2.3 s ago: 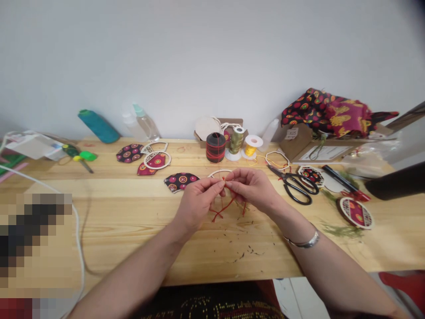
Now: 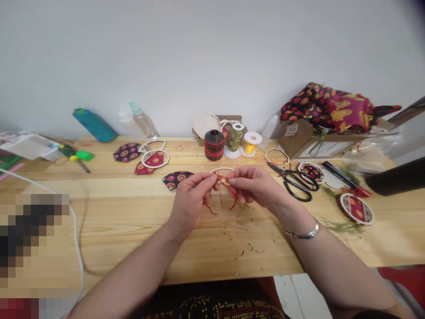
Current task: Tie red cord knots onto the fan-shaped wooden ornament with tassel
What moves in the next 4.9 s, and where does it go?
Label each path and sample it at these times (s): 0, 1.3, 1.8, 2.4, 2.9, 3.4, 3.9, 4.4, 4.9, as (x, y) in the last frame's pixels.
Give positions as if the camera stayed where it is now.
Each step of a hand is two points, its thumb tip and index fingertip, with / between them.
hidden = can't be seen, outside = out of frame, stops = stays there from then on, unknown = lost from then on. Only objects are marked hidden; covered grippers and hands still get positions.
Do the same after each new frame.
right hand: (227, 181)/(225, 184) (223, 184)/(228, 192) (224, 182)/(228, 191) (225, 182)/(227, 190) (226, 180)/(228, 188) (227, 179)/(229, 186) (224, 183)/(228, 189) (222, 182)/(225, 191) (219, 184)/(222, 191)

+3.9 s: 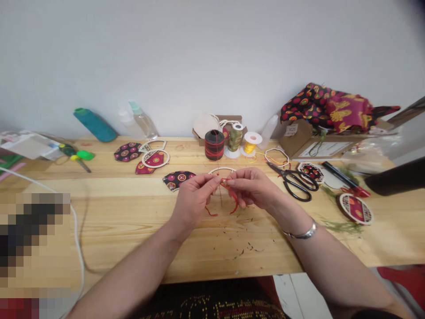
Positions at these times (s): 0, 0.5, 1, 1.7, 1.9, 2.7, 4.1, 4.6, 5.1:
red knotted cord: (223, 183) (220, 183) (219, 183) (215, 180) (213, 185) (221, 184) (211, 188) (210, 189) (229, 225)
left hand: (222, 178)/(221, 181) (220, 177)/(221, 178) (219, 177)/(220, 179) (210, 170)/(209, 174) (209, 168)/(207, 173) (221, 178)/(223, 180) (212, 170)/(211, 179) (216, 172)/(215, 174) (242, 216)/(241, 219)
right hand: (225, 183)/(228, 189) (222, 182)/(225, 191) (219, 184)/(222, 190) (245, 218)/(242, 219) (321, 245)/(303, 247) (221, 185)/(220, 187) (216, 251)/(230, 245) (254, 163)/(254, 166) (220, 169)/(224, 173)

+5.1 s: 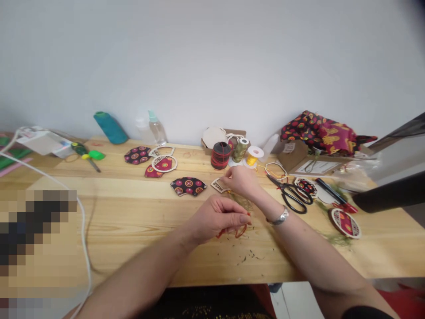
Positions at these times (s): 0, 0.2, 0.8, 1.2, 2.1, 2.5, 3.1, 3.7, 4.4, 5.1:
red knotted cord: (239, 228) (234, 218) (227, 200) (229, 196) (232, 193) (232, 193) (233, 193) (238, 193) (236, 191) (237, 200)
left hand: (251, 219)/(249, 222) (246, 206)/(246, 212) (237, 187)/(235, 193) (235, 188)/(234, 196) (236, 191)/(234, 201) (235, 189)/(234, 195) (235, 189)/(235, 192) (239, 200)/(241, 204) (229, 193)/(226, 197) (235, 193)/(238, 191)
right hand: (226, 178)/(228, 182) (238, 166)/(236, 168) (241, 176)/(225, 180) (231, 188)/(222, 188) (233, 186)/(230, 191) (235, 187)/(228, 189) (233, 187)/(234, 190) (237, 185)/(237, 189) (240, 182)/(241, 187) (234, 189)/(235, 192)

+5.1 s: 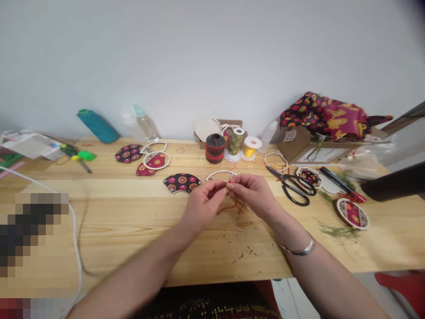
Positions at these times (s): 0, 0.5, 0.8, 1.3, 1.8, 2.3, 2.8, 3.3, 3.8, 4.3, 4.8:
red knotted cord: (230, 196) (230, 196) (231, 196) (229, 189) (223, 189) (222, 191) (224, 189) (225, 193) (228, 190) stops
left hand: (228, 189)/(232, 187) (229, 190)/(230, 194) (232, 191)/(233, 192) (226, 185)/(227, 187) (224, 182)/(224, 184) (221, 180)/(221, 184) (227, 185)/(228, 189) (229, 188)/(229, 194) (230, 188)/(229, 196) (229, 187)/(230, 190) (231, 195)/(235, 196)
right hand: (226, 185)/(228, 188) (226, 186)/(228, 188) (228, 187)/(230, 189) (230, 177)/(230, 187) (223, 196)/(222, 200) (219, 223)/(219, 230) (226, 183)/(223, 183) (226, 186)/(229, 187) (230, 182)/(231, 184) (232, 182)/(231, 184) (233, 181)/(232, 183)

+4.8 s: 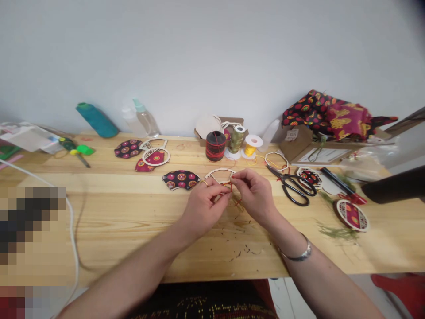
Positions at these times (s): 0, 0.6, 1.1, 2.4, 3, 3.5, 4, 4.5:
red knotted cord: (230, 187) (230, 188) (231, 189) (229, 195) (229, 192) (227, 188) (218, 186) (223, 185)
left hand: (230, 193)/(234, 194) (230, 197)/(235, 193) (209, 175)/(211, 180) (228, 190)/(231, 188) (229, 189)/(231, 190) (227, 186)/(227, 188) (220, 178)/(220, 182) (223, 180)/(221, 182)
right hand: (233, 179)/(232, 181) (231, 180)/(232, 182) (233, 178)/(235, 180) (228, 185)/(226, 188) (228, 185)/(229, 185) (231, 179)/(228, 186) (222, 198)/(220, 200) (229, 183)/(227, 183)

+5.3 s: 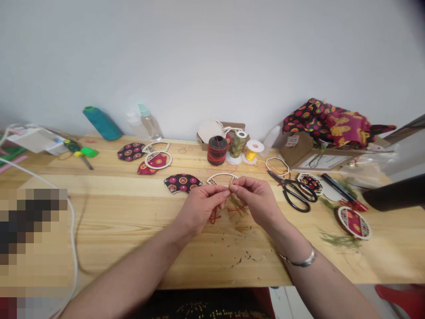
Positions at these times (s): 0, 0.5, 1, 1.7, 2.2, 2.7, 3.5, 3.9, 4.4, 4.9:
red knotted cord: (228, 193) (230, 191) (228, 192) (233, 190) (233, 192) (233, 197) (232, 199) (227, 190) (219, 189) (223, 189)
left hand: (232, 191)/(233, 195) (231, 190)/(231, 197) (230, 191)/(229, 198) (233, 199)/(234, 202) (216, 185)/(218, 182) (230, 193)/(235, 191) (231, 195)/(233, 196) (226, 186)/(226, 188) (221, 181)/(222, 187) (226, 185)/(225, 188)
right hand: (229, 186)/(231, 189) (230, 184)/(225, 185) (227, 188)/(231, 191) (235, 183)/(235, 186) (234, 182)/(237, 187) (229, 188)/(231, 192) (229, 190)/(231, 193) (232, 184)/(230, 193) (224, 203)/(223, 206) (232, 191)/(228, 188)

